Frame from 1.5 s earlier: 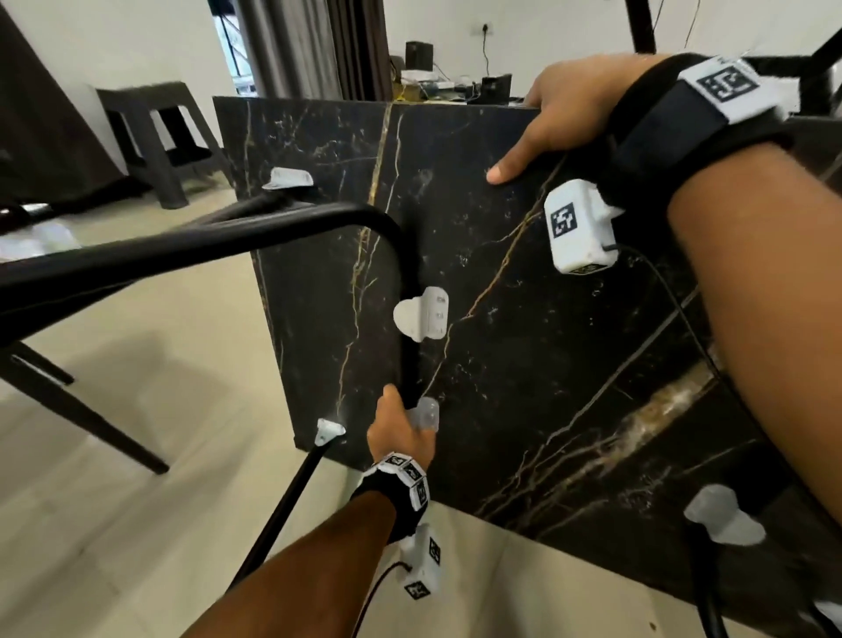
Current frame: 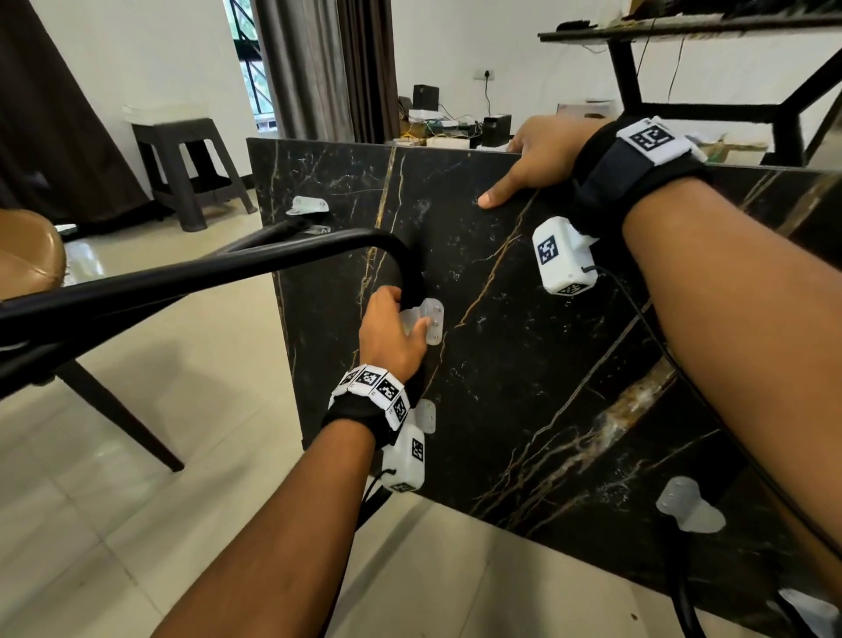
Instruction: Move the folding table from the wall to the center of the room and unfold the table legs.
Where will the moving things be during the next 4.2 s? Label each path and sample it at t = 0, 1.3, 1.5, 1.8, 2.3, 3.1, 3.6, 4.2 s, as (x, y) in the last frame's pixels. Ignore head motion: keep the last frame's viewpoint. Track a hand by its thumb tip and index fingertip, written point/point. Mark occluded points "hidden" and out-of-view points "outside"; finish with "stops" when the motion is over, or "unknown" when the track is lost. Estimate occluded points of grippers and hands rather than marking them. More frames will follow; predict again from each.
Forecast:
black marble-patterned folding table: (553, 368) (550, 365) (549, 363) (552, 363) (557, 366) (544, 351) (552, 316) (603, 265)
left hand: (427, 316)/(402, 294) (429, 454)/(399, 421) (428, 438)/(399, 421) (417, 432)/(401, 417) (436, 328)/(398, 305) (458, 291)/(419, 265) (493, 250)/(492, 225) (393, 202)/(375, 174)
right hand: (477, 198)/(506, 188) (473, 205)/(496, 191) (472, 204)/(496, 191) (473, 202)/(496, 188) (473, 202)/(496, 188) (478, 200)/(499, 187) (472, 199)/(504, 196) (458, 238)/(463, 248)

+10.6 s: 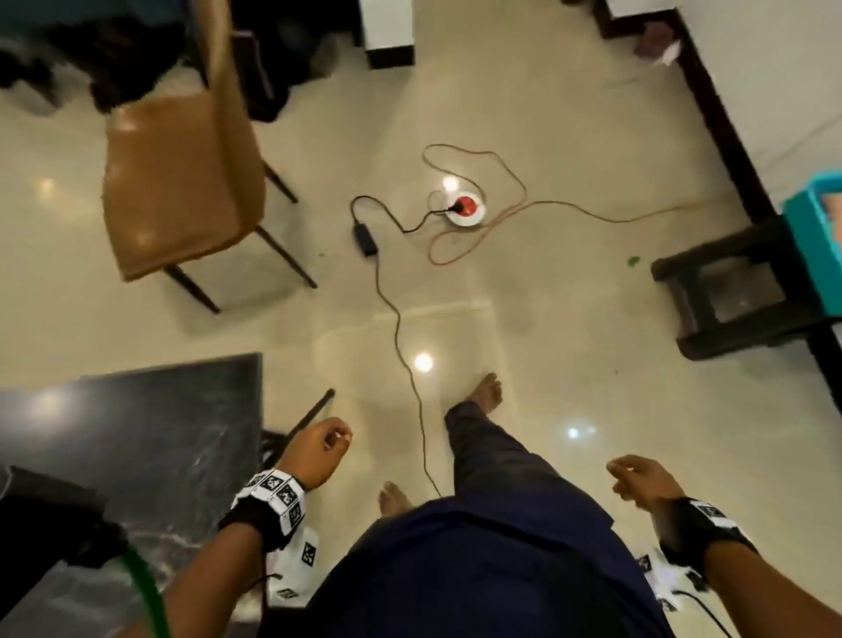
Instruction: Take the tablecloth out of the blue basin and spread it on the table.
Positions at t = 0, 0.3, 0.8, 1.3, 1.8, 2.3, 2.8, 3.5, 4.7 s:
peach tablecloth: (834, 214) (834, 214) (834, 214) (834, 214) outside outside outside outside outside
left hand: (345, 442)/(349, 444) (408, 351)/(405, 355) (636, 216)/(636, 217) (812, 165)/(807, 169) outside/(830, 175) outside/(836, 173) outside outside outside
right hand: (608, 473)/(611, 481) (669, 428)/(667, 435) (808, 333)/(800, 337) outside outside outside outside outside outside

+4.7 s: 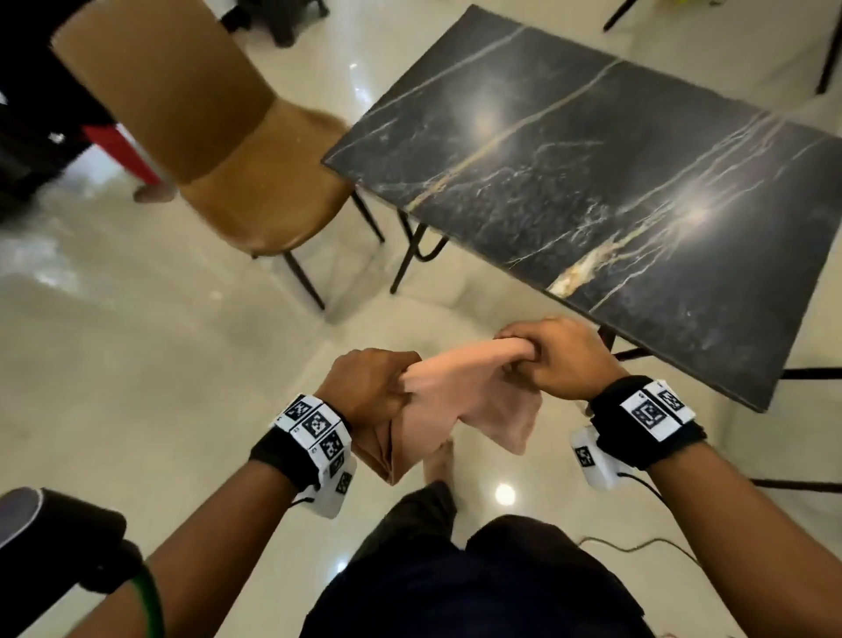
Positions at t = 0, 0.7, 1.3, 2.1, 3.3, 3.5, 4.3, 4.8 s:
peach tablecloth: (454, 395) (625, 159) (604, 164) (574, 133) (621, 195) (623, 189) (613, 178) (605, 151)
left hand: (412, 400)/(414, 377) (620, 102)/(637, 85) (588, 228)/(604, 185) (503, 140)/(522, 132) (545, 200)/(554, 173) (558, 211)/(565, 173) (536, 148)/(575, 132) (635, 142)/(626, 140)
right hand: (511, 372)/(494, 350) (710, 150)/(707, 133) (673, 211)/(651, 169) (518, 185)/(539, 169) (748, 300)/(743, 308) (741, 280)/(749, 284) (708, 197)/(726, 182) (627, 229)/(647, 212)

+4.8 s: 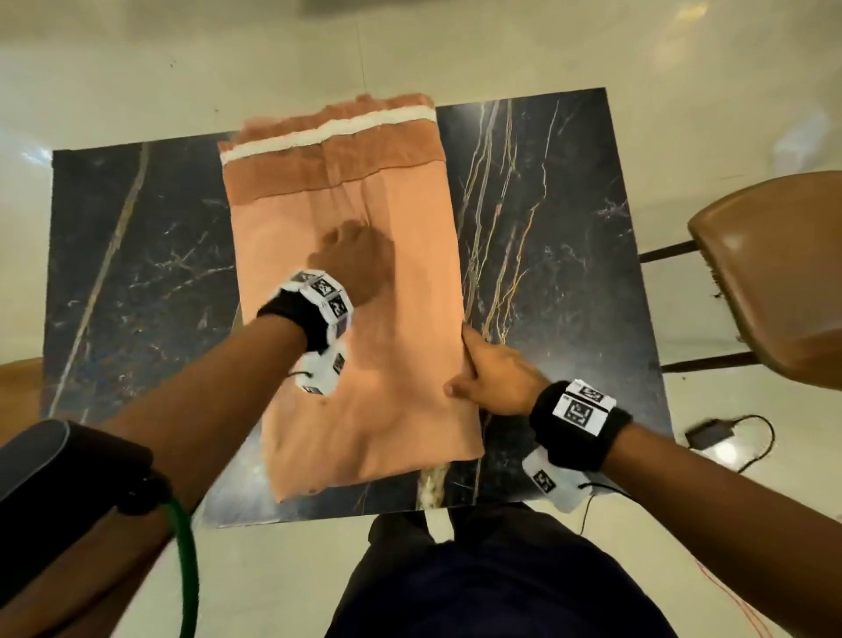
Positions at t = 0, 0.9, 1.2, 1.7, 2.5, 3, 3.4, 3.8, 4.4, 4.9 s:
peach tablecloth: (358, 296) (342, 302) (332, 313) (205, 355) (220, 332) (197, 349) (224, 347) (214, 355) (310, 324) (415, 284)
left hand: (382, 261)/(371, 244) (382, 346)/(382, 322) (291, 375)/(304, 323) outside (325, 462)/(309, 403) (262, 373)/(273, 353) outside (5, 493)/outside (238, 420)/(234, 381) (339, 373)/(314, 313)
right hand: (445, 387)/(451, 329) (402, 303)/(402, 282) (343, 209)/(380, 159) (72, 294)/(19, 246) (385, 425)/(367, 379) (307, 345)/(303, 317) (281, 419)/(287, 355) (301, 401)/(313, 351) (423, 327)/(412, 311) (462, 339)/(467, 295)

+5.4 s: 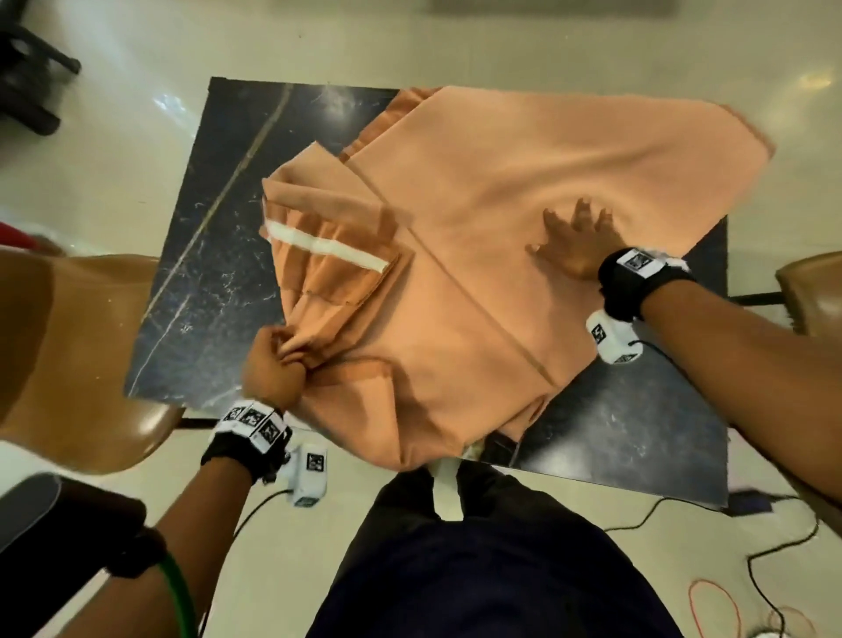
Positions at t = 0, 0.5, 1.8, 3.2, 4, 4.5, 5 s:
peach tablecloth: (474, 257) (443, 276) (467, 310) (516, 310) (523, 309) (545, 295) (544, 294)
left hand: (296, 363)/(296, 338) (328, 451)/(288, 436) (282, 470)/(260, 434) (366, 438)/(374, 424) (444, 440)/(459, 387) (455, 410)/(453, 379) (488, 290)/(487, 256)
right hand: (528, 245)/(549, 211) (470, 271)/(498, 256) (524, 484)/(499, 437) (436, 418)/(451, 444) (607, 467)/(612, 440) (727, 419)/(740, 404) (602, 221)/(600, 194)

